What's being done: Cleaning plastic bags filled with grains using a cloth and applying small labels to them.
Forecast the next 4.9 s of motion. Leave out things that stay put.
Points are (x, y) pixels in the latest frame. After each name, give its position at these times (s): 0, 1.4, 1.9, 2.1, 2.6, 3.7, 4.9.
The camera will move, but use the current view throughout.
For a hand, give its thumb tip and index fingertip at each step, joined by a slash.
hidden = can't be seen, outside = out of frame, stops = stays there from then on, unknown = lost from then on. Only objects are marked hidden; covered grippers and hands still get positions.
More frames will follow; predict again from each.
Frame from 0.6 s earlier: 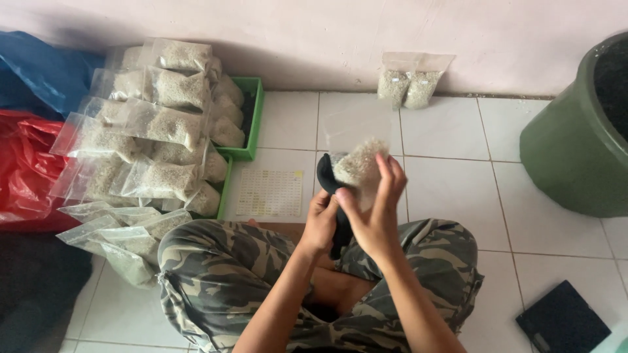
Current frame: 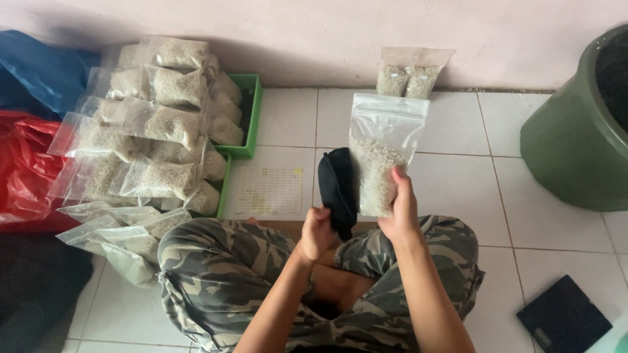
clear zip bag of grains: (382, 165) (355, 189) (356, 195) (354, 197) (357, 200) (358, 213) (398, 206)
black cloth: (339, 189) (318, 195) (318, 193) (319, 195) (321, 179) (353, 164) (349, 156)
left hand: (325, 211)/(342, 204) (302, 199)/(311, 191) (327, 194)/(319, 180) (323, 191)/(323, 175) (325, 171)/(315, 159) (359, 172)/(341, 173) (342, 142)/(338, 129)
right hand: (400, 169)/(387, 161) (375, 180)/(365, 173) (376, 188)/(367, 184) (373, 193)/(367, 194) (341, 206)/(355, 196) (348, 228)/(363, 205) (385, 218)/(404, 206)

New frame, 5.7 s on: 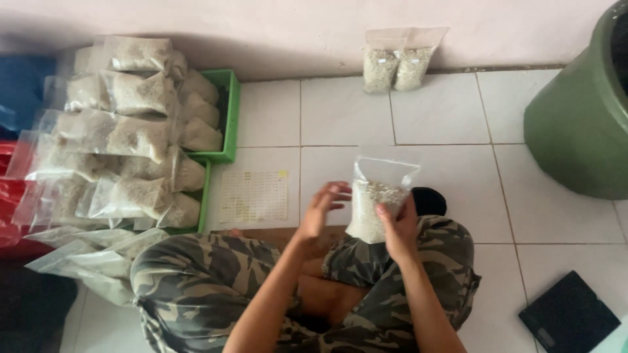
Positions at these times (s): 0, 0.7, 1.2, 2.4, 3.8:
clear zip bag of grains: (378, 201) (316, 211) (319, 206) (330, 170) (328, 163)
left hand: (335, 187)/(348, 183) (298, 185)/(305, 187) (302, 179)/(304, 184) (311, 142)/(311, 140) (249, 155)/(249, 151)
right hand: (372, 207)/(390, 188) (329, 186)/(328, 183) (333, 177)/(332, 179) (342, 141)/(345, 140) (284, 164)/(287, 164)

